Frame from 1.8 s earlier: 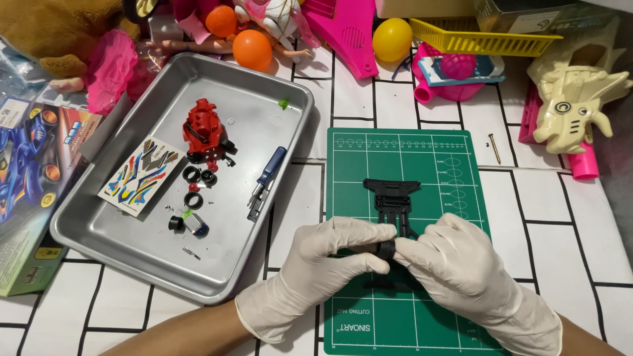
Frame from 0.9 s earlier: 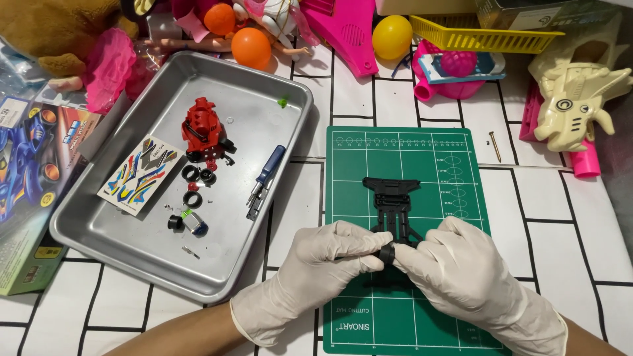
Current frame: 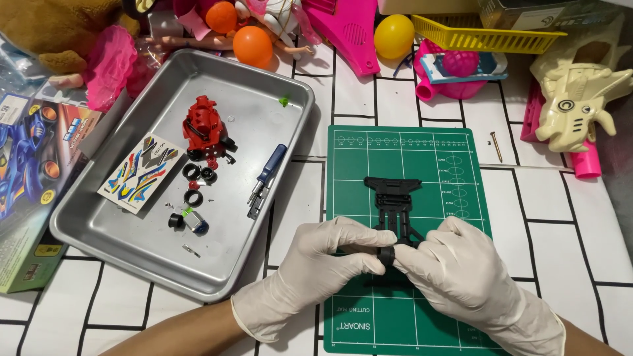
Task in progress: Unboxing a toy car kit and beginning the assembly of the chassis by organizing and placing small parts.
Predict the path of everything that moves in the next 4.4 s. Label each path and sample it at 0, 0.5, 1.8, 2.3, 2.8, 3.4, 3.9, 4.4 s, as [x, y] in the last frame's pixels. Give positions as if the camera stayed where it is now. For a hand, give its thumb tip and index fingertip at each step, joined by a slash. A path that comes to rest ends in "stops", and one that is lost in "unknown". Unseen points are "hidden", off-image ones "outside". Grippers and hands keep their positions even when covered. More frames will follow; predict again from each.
left hand: [384, 272]/[386, 238] [385, 259]/[387, 227] [384, 266]/[382, 239] [384, 271]/[380, 253] [385, 275]/[378, 252] [384, 267]/[385, 230] [386, 266]/[386, 237] [389, 272]/[387, 241]

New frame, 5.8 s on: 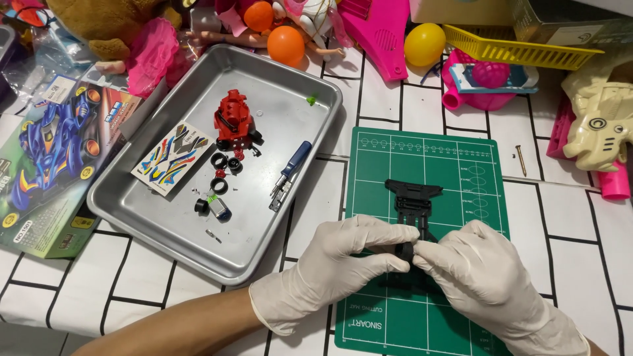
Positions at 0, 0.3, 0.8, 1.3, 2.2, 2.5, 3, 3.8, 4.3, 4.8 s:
black toy wheel: [405, 251] [403, 251] [402, 246] [403, 237] [393, 225] [398, 236] [408, 254] [403, 249] [403, 252] [402, 244]
left hand: [405, 274]/[408, 233] [404, 273]/[408, 234] [404, 267]/[406, 228] [398, 251]/[403, 220] [392, 238]/[396, 213] [401, 253]/[403, 222] [408, 276]/[411, 237] [406, 269]/[406, 238] [408, 271]/[404, 251] [403, 263]/[406, 230]
right hand: [420, 256]/[417, 244] [420, 257]/[416, 244] [420, 250]/[416, 234] [418, 250]/[416, 230] [435, 236]/[432, 226] [430, 241]/[425, 230] [421, 253]/[416, 250] [419, 251]/[413, 238] [418, 250]/[411, 241] [418, 250]/[419, 236]

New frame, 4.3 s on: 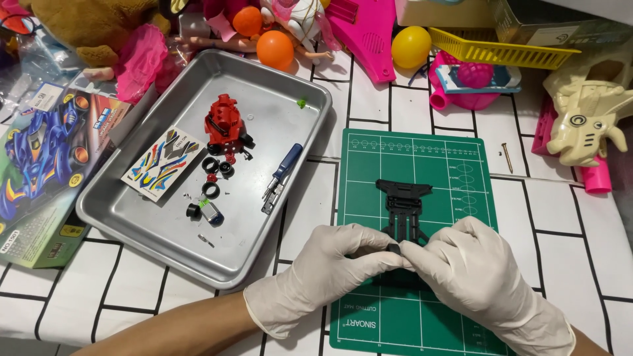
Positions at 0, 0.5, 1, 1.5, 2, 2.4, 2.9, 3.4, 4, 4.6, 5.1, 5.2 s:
black toy wheel: [394, 249] [393, 242] [392, 240] [410, 249] [448, 227] [454, 209] [460, 192] [465, 188] [466, 203] [452, 191] [459, 190] [461, 192]
thin metal axle: hidden [404, 246] hidden hidden hidden hidden hidden hidden hidden hidden hidden [455, 229]
left hand: [399, 268]/[395, 248] [394, 260]/[396, 228] [391, 256]/[396, 224] [395, 262]/[404, 227] [306, 181]/[313, 162] [228, 170]/[233, 159] [228, 174]/[237, 176] [216, 173]/[238, 168] [221, 173]/[253, 174] [220, 170]/[248, 164] [225, 171]/[247, 162] [219, 171]/[247, 163]
right hand: [409, 247]/[401, 238] [409, 247]/[409, 233] [406, 248]/[407, 232] [428, 245]/[416, 232] [467, 219]/[450, 210] [467, 197]/[452, 191] [464, 196]/[463, 189] [464, 204]/[466, 193] [458, 212]/[457, 200] [455, 212]/[470, 194] [454, 210]/[456, 179] [454, 210]/[458, 183]

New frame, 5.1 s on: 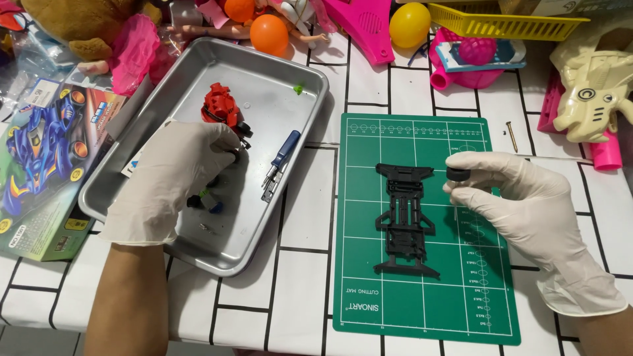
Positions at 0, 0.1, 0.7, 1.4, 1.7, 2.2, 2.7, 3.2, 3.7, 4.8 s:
thin metal axle: hidden [454, 212] [451, 212] [437, 207] [434, 202] [434, 204] stops
left hand: [220, 162]/[242, 152] [215, 162]/[243, 153] [228, 161]/[242, 156] [194, 144]/[200, 137] [205, 168]/[207, 156] [193, 166]/[207, 162] [206, 165]/[208, 159] [187, 170]/[201, 162] [181, 174]/[202, 162] [189, 165]/[225, 157]
right hand: [453, 194]/[455, 162] [453, 194]/[457, 166] [456, 190]/[456, 175] [452, 186]/[461, 169] [453, 185]/[459, 153] [451, 188]/[454, 161] [450, 188]/[451, 163] stops

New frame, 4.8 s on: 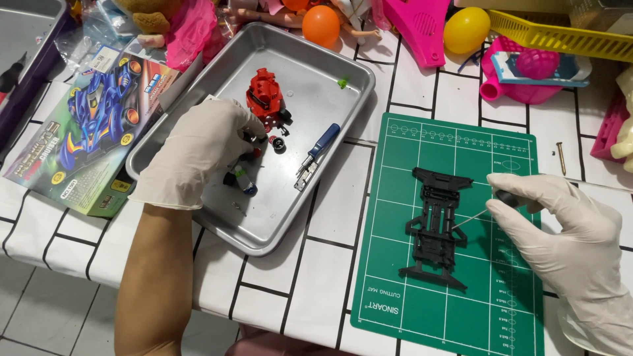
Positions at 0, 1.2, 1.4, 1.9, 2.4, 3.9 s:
black toy wheel: [507, 198] [505, 197] [504, 198] [505, 197] [512, 199] [515, 177]
left hand: [231, 145]/[264, 141] [262, 149]/[261, 153] [263, 157]/[265, 163] [265, 167]/[266, 170] [356, 205]/[341, 206] [251, 131]/[252, 125]
right hand: [490, 203]/[497, 178] [490, 204]/[495, 178] [489, 204]/[494, 178] [488, 206]/[495, 182] [494, 206]/[495, 186] [502, 183]/[511, 164]

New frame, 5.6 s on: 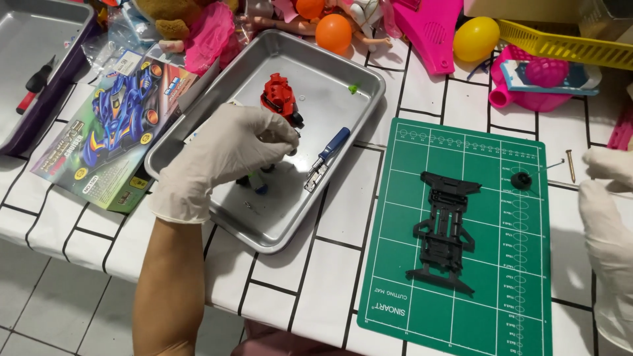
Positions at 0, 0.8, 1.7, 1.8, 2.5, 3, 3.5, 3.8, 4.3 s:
tiny metal screw: hidden [446, 276] [512, 222] [511, 221] [504, 212] [504, 215] [500, 218] stops
left hand: [291, 151]/[294, 146] [439, 277]/[439, 271] [254, 164]/[255, 159] [252, 169]/[252, 165] [241, 167]/[256, 165] [248, 161]/[255, 157] [247, 163]/[260, 162] [243, 159]/[260, 162] [245, 159]/[258, 158]
right hand: [582, 175]/[577, 159] [433, 277]/[444, 256] [515, 231]/[504, 214] [516, 230]/[508, 212] [504, 223]/[497, 203] [505, 222]/[497, 206] [496, 223]/[492, 208] stops

